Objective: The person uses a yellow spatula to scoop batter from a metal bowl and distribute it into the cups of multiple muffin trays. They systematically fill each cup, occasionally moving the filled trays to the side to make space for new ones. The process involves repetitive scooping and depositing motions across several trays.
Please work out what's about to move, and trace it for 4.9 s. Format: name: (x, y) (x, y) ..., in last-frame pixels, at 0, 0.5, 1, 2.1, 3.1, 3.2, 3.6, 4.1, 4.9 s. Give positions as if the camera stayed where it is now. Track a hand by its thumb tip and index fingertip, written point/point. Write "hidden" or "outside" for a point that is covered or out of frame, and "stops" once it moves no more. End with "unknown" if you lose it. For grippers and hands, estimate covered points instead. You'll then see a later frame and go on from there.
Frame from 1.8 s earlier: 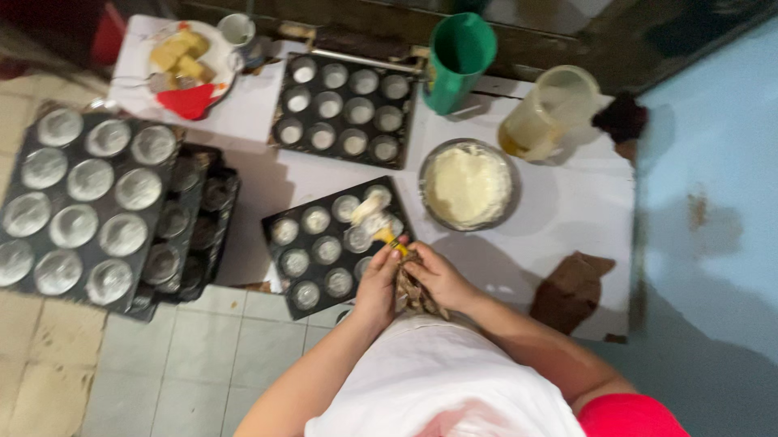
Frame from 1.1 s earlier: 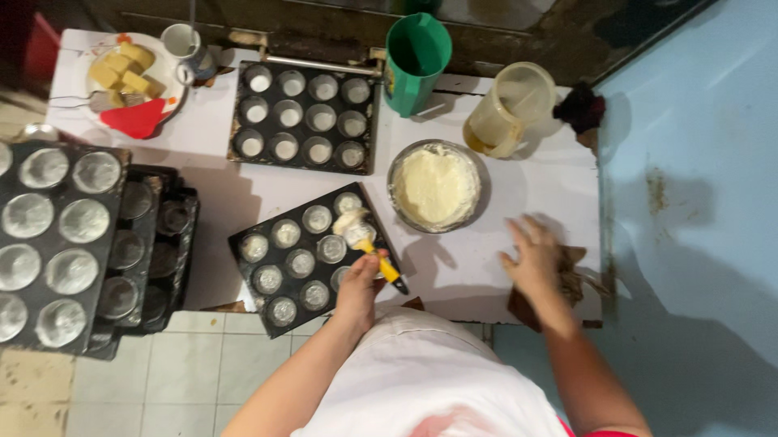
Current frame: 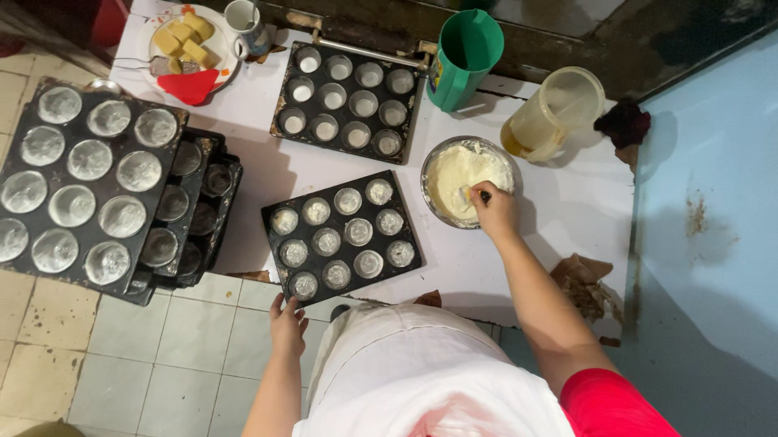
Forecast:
yellow-handled pastry brush (spatula): (475, 195) (506, 189) (383, 202) (386, 195) (391, 235) (394, 235) (395, 228) (395, 230) (449, 233)
left hand: (295, 300)/(284, 294) (314, 301)/(291, 276) (311, 284)/(302, 260) (310, 277)/(302, 258) (312, 278)/(308, 268) (312, 277)/(307, 269) (313, 277)/(307, 263) (313, 275)/(307, 264) (377, 266)/(379, 256)
right hand: (470, 191)/(475, 189) (534, 194)/(524, 195) (390, 210)/(391, 202) (385, 200)/(385, 194) (396, 244)/(397, 237) (399, 245)/(400, 237) (401, 231)/(399, 224) (399, 236)/(399, 230) (459, 242)/(462, 234)

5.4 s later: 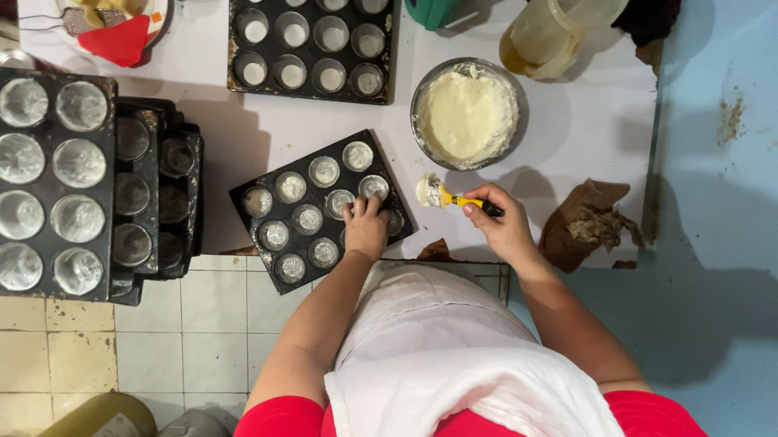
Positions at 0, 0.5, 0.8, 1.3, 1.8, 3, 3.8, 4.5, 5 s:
yellow-handled pastry brush (spatula): (452, 199) (454, 197) (461, 193) (454, 195) (394, 232) (402, 219) (399, 221) (452, 193) (483, 136)
left hand: (383, 223)/(385, 219) (384, 225)/(382, 218) (387, 231)/(388, 222) (413, 273)/(430, 254) (309, 325)/(286, 306) (343, 267)/(331, 226) (342, 266)/(329, 223) (310, 171)/(304, 156) (278, 168)/(282, 163)
right hand: (464, 207)/(466, 198) (465, 203)/(466, 194) (473, 199)/(474, 191) (461, 209)/(464, 201) (401, 246)/(402, 240) (403, 227)/(409, 224) (404, 230)/(402, 222) (464, 193)/(464, 192) (483, 141)/(490, 133)

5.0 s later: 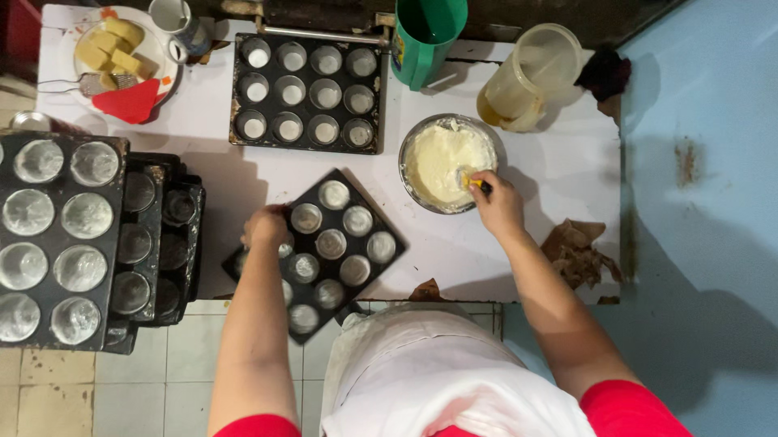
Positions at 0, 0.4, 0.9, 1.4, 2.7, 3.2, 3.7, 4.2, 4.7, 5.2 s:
yellow-handled pastry brush (spatula): (469, 181) (462, 170) (470, 172) (374, 206) hidden hidden hidden (365, 200) (365, 212) (377, 249)
black 12-cup muffin tray: (316, 255) (323, 246) (350, 255) stops
left hand: (277, 215)/(280, 210) (289, 289)/(285, 281) (365, 311)/(371, 307) (314, 290)/(304, 251) unknown
right hand: (469, 186)/(475, 178) (461, 173)/(467, 167) (479, 173)/(480, 169) (383, 212)/(384, 203) (424, 232)/(427, 226) (420, 216)/(424, 214) (423, 192)/(427, 194) (355, 184)/(364, 189) (367, 217)/(364, 210) (387, 257)/(388, 248)

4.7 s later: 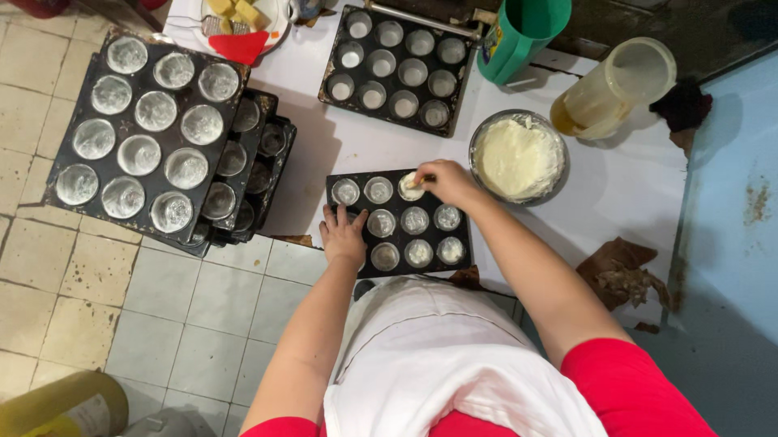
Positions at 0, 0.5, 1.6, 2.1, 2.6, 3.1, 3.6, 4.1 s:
yellow-handled pastry brush (spatula): (418, 183) (425, 217) (421, 217) (420, 214) (422, 221) (428, 253) stops
right hand: (420, 188)/(418, 181) (433, 226)/(435, 218) (424, 224)/(422, 220) (423, 225)/(420, 216) (427, 228)/(430, 219) (433, 268)/(434, 261) (435, 253)/(431, 244) (437, 260)/(429, 256)

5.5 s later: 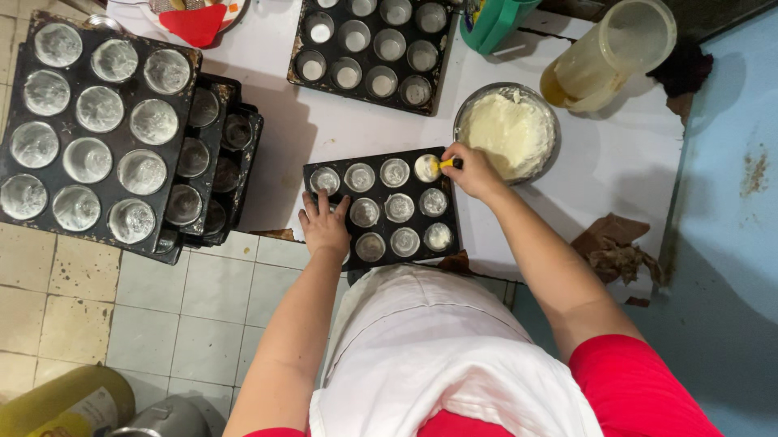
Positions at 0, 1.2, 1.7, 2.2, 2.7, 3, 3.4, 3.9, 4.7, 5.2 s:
yellow-handled pastry brush (spatula): (442, 164) (465, 145) (508, 146) (525, 156) (443, 205) (447, 199) (441, 197) (449, 162) (435, 162) (458, 196)
right hand: (445, 171)/(448, 160) (472, 154)/(472, 144) (507, 149)/(512, 142) (560, 162)/(547, 167) (448, 217)/(451, 210) (447, 206)/(450, 200) (444, 188)/(448, 193) (451, 170)/(458, 162) (433, 160)/(438, 159) (463, 201)/(469, 194)

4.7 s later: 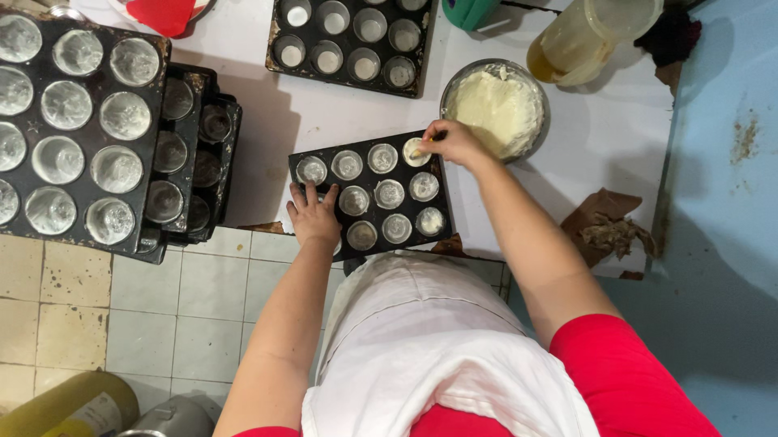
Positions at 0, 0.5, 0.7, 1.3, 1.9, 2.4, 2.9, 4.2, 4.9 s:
yellow-handled pastry brush (spatula): (423, 148) (448, 182) (446, 218) (439, 217) (451, 186) (438, 178) (428, 151) (479, 165) (486, 170)
black 12-cup muffin tray: (371, 197) (371, 197) (371, 197) (371, 197) (371, 197) (371, 197) (371, 197) (371, 197) (359, 187)
left hand: (338, 227)/(334, 184) (339, 227)/(335, 183) (339, 225)/(335, 182) (340, 223)/(335, 182) (338, 223)/(333, 182) (338, 224)/(333, 182) (337, 223)/(334, 181) (366, 243)/(373, 246) (351, 203)/(322, 195)
right hand: (422, 146)/(427, 145) (453, 187)/(459, 179) (451, 227)/(454, 221) (449, 223)/(447, 214) (454, 191)/(461, 186) (443, 186)/(447, 180) (429, 158)/(436, 155) (507, 167)/(505, 167) (515, 174)/(514, 170)

